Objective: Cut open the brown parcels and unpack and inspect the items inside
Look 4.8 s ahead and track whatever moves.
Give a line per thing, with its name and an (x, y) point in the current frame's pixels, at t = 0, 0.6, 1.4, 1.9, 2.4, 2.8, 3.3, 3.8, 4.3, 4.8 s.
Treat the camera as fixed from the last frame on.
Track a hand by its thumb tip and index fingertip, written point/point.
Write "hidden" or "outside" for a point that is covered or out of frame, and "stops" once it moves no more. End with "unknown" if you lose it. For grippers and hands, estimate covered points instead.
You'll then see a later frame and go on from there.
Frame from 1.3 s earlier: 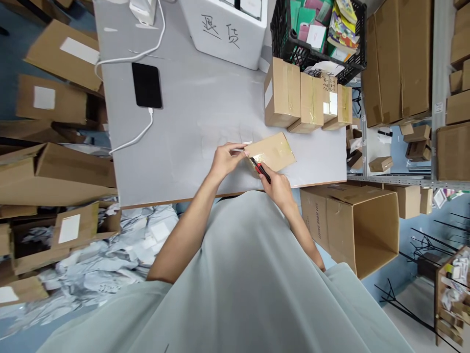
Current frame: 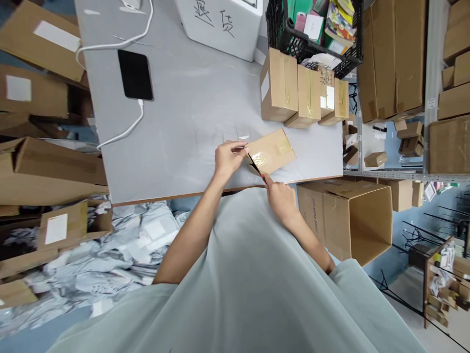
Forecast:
small brown cardboard parcel: (271, 153) (271, 147) (265, 153) (263, 154) (265, 154) (267, 155) (239, 169) (259, 166) stops
red and black utility knife: (263, 176) (300, 181) (290, 155) (287, 152) (294, 169) (305, 180) (277, 166) (291, 165) (259, 173) (249, 172)
left hand: (247, 149)/(249, 143) (288, 164)/(290, 142) (281, 169)/(287, 149) (283, 168)/(287, 149) (280, 170)/(286, 151) (279, 172)/(283, 148) (230, 191)/(223, 148) (244, 186)/(228, 152) (245, 184)/(238, 161) (242, 182)/(237, 161)
right hand: (273, 187)/(266, 174) (300, 187)/(301, 174) (290, 159)/(290, 147) (289, 159)/(289, 145) (296, 173)/(295, 163) (304, 183)/(306, 173) (275, 166)/(272, 171) (289, 168)/(287, 171) (259, 175)/(257, 171) (250, 175)/(254, 174)

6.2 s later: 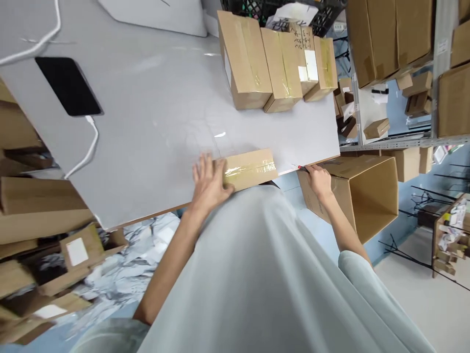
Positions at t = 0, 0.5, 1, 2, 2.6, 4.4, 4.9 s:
small brown cardboard parcel: (246, 171) (246, 167) (298, 140) (300, 142) (300, 142) (297, 141) (298, 146)
red and black utility knife: (303, 168) (308, 171) (322, 158) (302, 158) (295, 157) hidden (298, 167)
left hand: (237, 186)/(229, 158) (268, 178)/(268, 146) (296, 166)/(282, 125) (285, 140)/(277, 137) (283, 141)/(277, 137) (282, 139)/(276, 137) (282, 143)/(275, 142)
right hand: (305, 172)/(304, 170) (310, 173)/(306, 171) (321, 158)/(315, 155) (305, 161)/(298, 151) (299, 161)/(293, 151) unknown

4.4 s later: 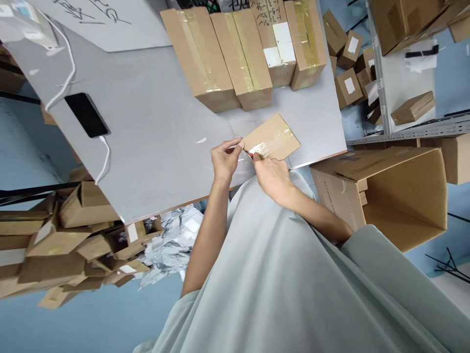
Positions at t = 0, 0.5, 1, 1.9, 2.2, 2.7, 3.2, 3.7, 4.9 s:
small brown cardboard parcel: (270, 141) (272, 148) (270, 140) (264, 141) (266, 140) (265, 140) (270, 142) (268, 141) (260, 152)
red and black utility knife: hidden (262, 175) (312, 159) (290, 148) (294, 139) (288, 130) (298, 143) (296, 138) (307, 140)
left hand: (245, 141)/(243, 140) (245, 146)/(243, 145) (287, 151)/(283, 131) (286, 156)/(285, 132) (288, 155)/(288, 131) (289, 155)/(288, 130) (289, 158)/(291, 135) (289, 158)/(291, 135) (269, 171)/(255, 133)

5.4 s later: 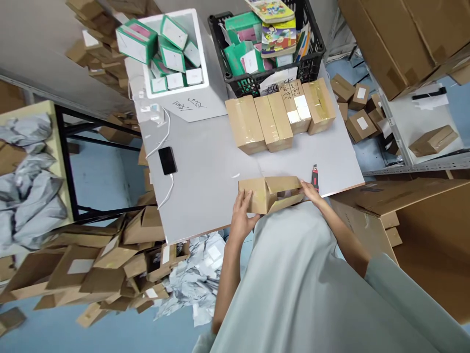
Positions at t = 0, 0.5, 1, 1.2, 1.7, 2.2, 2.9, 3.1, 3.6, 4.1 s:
small brown cardboard parcel: (270, 194) (266, 188) (265, 188) (265, 187) (265, 179) (267, 185) (270, 188) (270, 189) (265, 186) (266, 187)
left hand: (257, 213)/(250, 192) (256, 205)/(251, 200) (238, 200)/(239, 205) (241, 197)/(242, 199) (259, 203)/(256, 198) (263, 199)/(258, 202) (246, 203)/(253, 193) (255, 202)/(249, 185) (271, 199)/(260, 171) (264, 200)/(255, 176)
right hand: (300, 179)/(294, 185) (286, 184)/(287, 172) (286, 182)/(281, 170) (286, 183)/(280, 170) (279, 157)/(283, 165) (279, 166)/(279, 159) (293, 187)/(290, 189) (288, 190)/(287, 188) (279, 189)/(281, 180) (276, 188)/(281, 176)

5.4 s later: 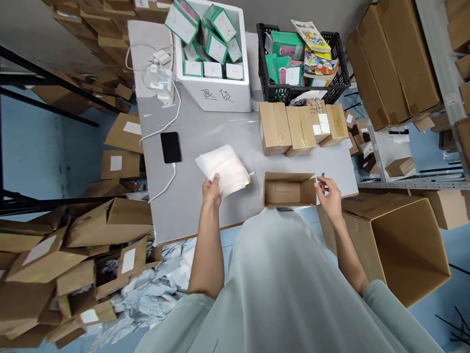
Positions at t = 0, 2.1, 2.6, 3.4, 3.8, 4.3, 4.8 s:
small brown cardboard parcel: (290, 189) (213, 139) stops
white foam wrapping sleeve: (224, 171) (239, 189) (242, 187) (264, 192) (268, 182) (269, 186) (265, 184)
left hand: (219, 171)/(219, 174) (235, 191)/(231, 191) (242, 195)/(237, 193) (260, 193)/(254, 197) (260, 190)/(257, 189) (260, 191)/(257, 187) (251, 191)/(250, 188)
right hand: (316, 184)/(315, 179) (258, 188)/(259, 185) (254, 194)/(254, 193) (267, 195)/(269, 196) (278, 184)/(279, 179) (282, 181)/(283, 184) (305, 175)/(303, 169)

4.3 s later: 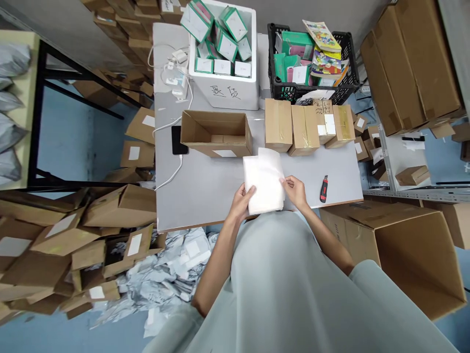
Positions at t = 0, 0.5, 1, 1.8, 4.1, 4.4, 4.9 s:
white foam wrapping sleeve: (264, 182) (260, 179) (265, 183) (265, 183) (229, 198) (244, 189) (251, 201)
small orange booklet with barcode: hidden hidden (267, 184) (266, 187) (296, 182) stops
left hand: (256, 187)/(255, 183) (247, 186)/(248, 184) (254, 184)/(258, 184) (259, 185)/(259, 185) (224, 184)/(225, 187) (228, 180)/(227, 182) (248, 196)/(243, 188)
right hand: (280, 179)/(281, 182) (303, 174)/(302, 169) (278, 186)/(277, 181) (274, 193)/(276, 180) (268, 174)/(264, 177) unknown

